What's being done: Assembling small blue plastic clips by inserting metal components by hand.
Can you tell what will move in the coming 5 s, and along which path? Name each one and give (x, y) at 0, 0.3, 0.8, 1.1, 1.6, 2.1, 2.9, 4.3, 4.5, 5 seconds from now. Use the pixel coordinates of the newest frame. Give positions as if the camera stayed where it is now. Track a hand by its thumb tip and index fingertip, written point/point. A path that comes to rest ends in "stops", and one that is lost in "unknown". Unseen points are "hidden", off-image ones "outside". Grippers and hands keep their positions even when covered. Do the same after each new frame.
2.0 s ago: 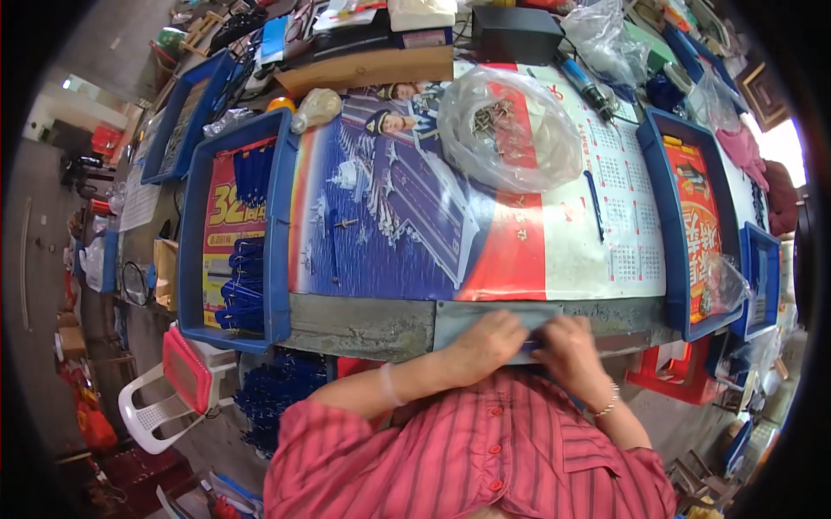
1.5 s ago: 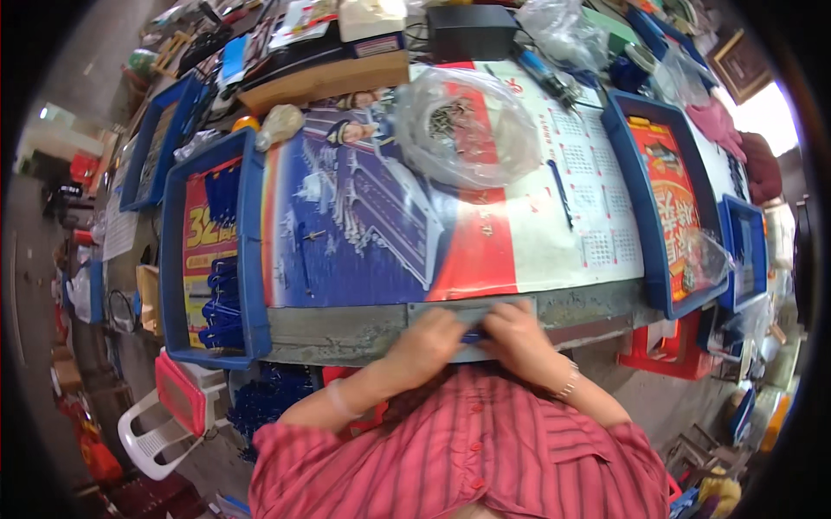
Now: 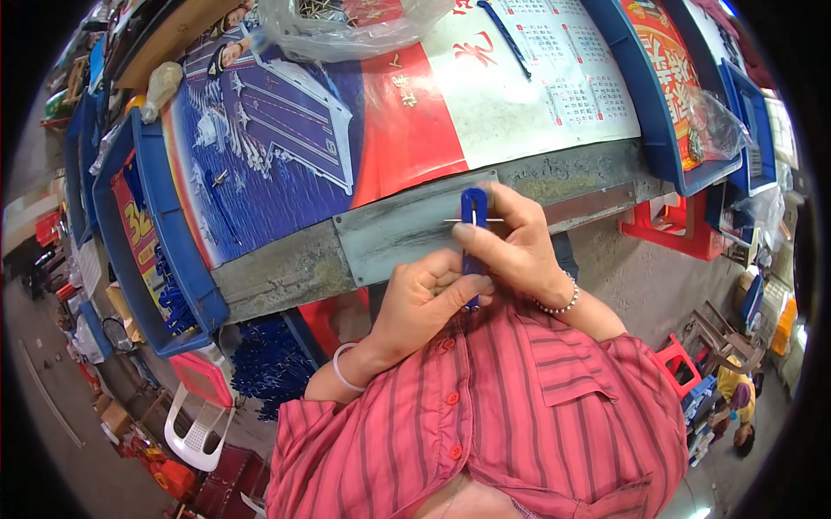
blue plastic two-legged clip with metal cross screw: (474, 247) (477, 249) (477, 244) (478, 245) (472, 239) (473, 237) (478, 216) (472, 201) (473, 202) (469, 196)
left hand: (479, 282)/(482, 281) (481, 282)/(482, 282) (480, 277)/(480, 280) (480, 277)/(483, 280) (477, 273)/(478, 279) (479, 270)/(477, 275) (473, 223)/(474, 203) (470, 217)/(466, 193) (470, 217)/(466, 193) (470, 210)/(467, 189)
right hand: (463, 214)/(473, 229) (482, 211)/(482, 220) (468, 232)/(464, 221) (478, 222)/(473, 210) (470, 242)/(463, 213) (474, 230)/(463, 224) (485, 222)/(472, 213) (482, 206)/(477, 202) (483, 206)/(481, 204) (480, 198)/(473, 197)

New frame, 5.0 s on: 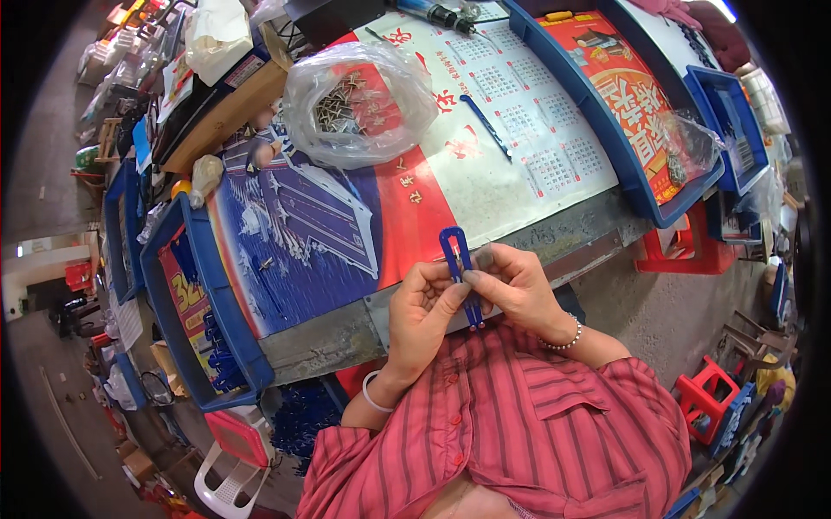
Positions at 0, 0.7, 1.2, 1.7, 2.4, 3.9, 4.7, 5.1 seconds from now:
blue plastic two-legged clip with metal cross screw: (462, 276) (445, 248) (499, 214) (519, 201) (524, 204) (531, 257) (471, 268) (463, 267)
left hand: (464, 287)/(460, 271) (447, 261)/(437, 246) (493, 222)/(487, 208) (518, 199)/(525, 185) (524, 203)/(526, 190) (533, 258)/(526, 261) (469, 267)/(469, 270) (459, 267)/(461, 270)
right hand: (471, 277)/(467, 276) (452, 246)/(454, 246) (504, 212)/(506, 216) (532, 228)/(536, 209) (532, 219)/(531, 215) (535, 273)/(541, 277) (481, 281)/(491, 286) (471, 283)/(478, 285)

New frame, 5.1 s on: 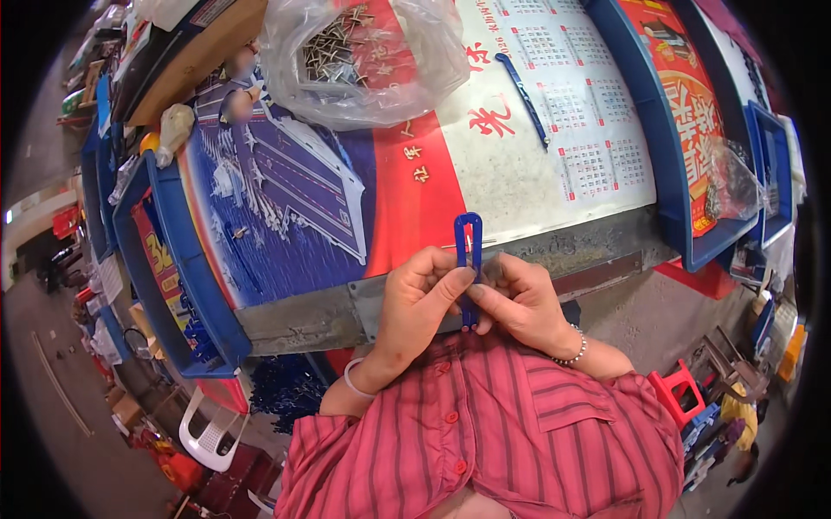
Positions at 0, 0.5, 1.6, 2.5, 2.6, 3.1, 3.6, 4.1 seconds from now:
blue plastic two-legged clip with metal cross screw: (469, 270) (491, 263) (492, 272) (511, 268) stops
left hand: (465, 273)/(466, 273) (489, 268)/(490, 261) (493, 276)/(494, 268) (511, 276)/(515, 264) (511, 276)/(515, 265) (503, 276)/(507, 265) stops
right hand: (475, 290)/(483, 292) (493, 282)/(498, 284) (634, 478)/(616, 477) (516, 280)/(515, 274) (515, 280)/(514, 275) (513, 288)/(512, 284) (513, 287)/(515, 281) (518, 284)/(513, 277)

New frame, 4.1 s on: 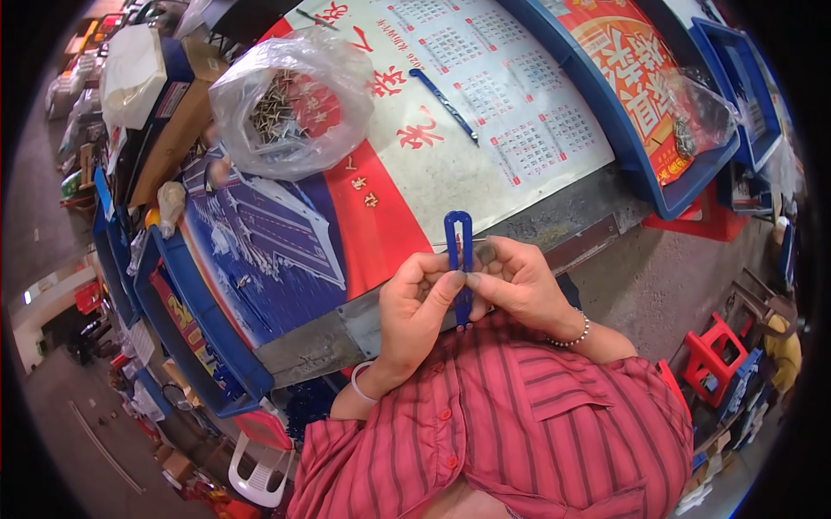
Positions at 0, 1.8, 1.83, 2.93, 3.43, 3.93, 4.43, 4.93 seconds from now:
blue plastic two-legged clip with metal cross screw: (461, 269) (457, 275) (456, 276) (476, 291) (473, 292) (441, 301) (412, 277) (448, 277)
left hand: (455, 273)/(458, 264) (453, 281)/(455, 277) (453, 282)/(455, 278) (471, 298)/(467, 296) (472, 308)/(468, 307) (431, 294)/(437, 280) (406, 276)/(398, 265) (439, 283)/(441, 263)
right hand: (471, 278)/(467, 274) (463, 279)/(457, 254) (462, 279)/(457, 254) (459, 266)/(472, 273) (460, 277)/(482, 269) (465, 290)/(460, 273) (414, 307)/(411, 254) (451, 288)/(453, 275)

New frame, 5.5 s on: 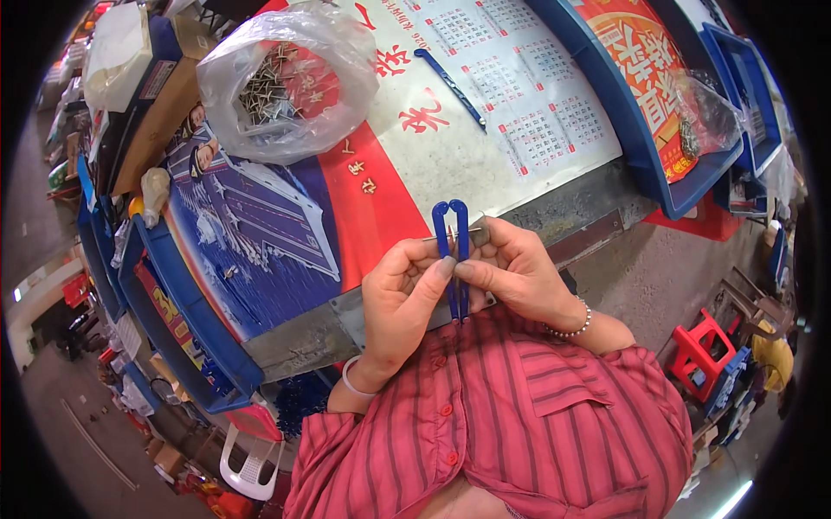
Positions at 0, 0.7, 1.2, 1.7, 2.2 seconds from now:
blue plastic two-legged clip with metal cross screw: (454, 258) (452, 264) (454, 275) (430, 278) (404, 279)
left hand: (445, 265)/(449, 247) (442, 269)/(446, 250) (443, 280)/(446, 266) (420, 283)/(425, 272) (392, 284)/(397, 270)
right hand: (461, 267)/(463, 259) (459, 270)/(461, 263) (459, 276)/(463, 272) (435, 281)/(438, 273) (411, 284)/(407, 268)

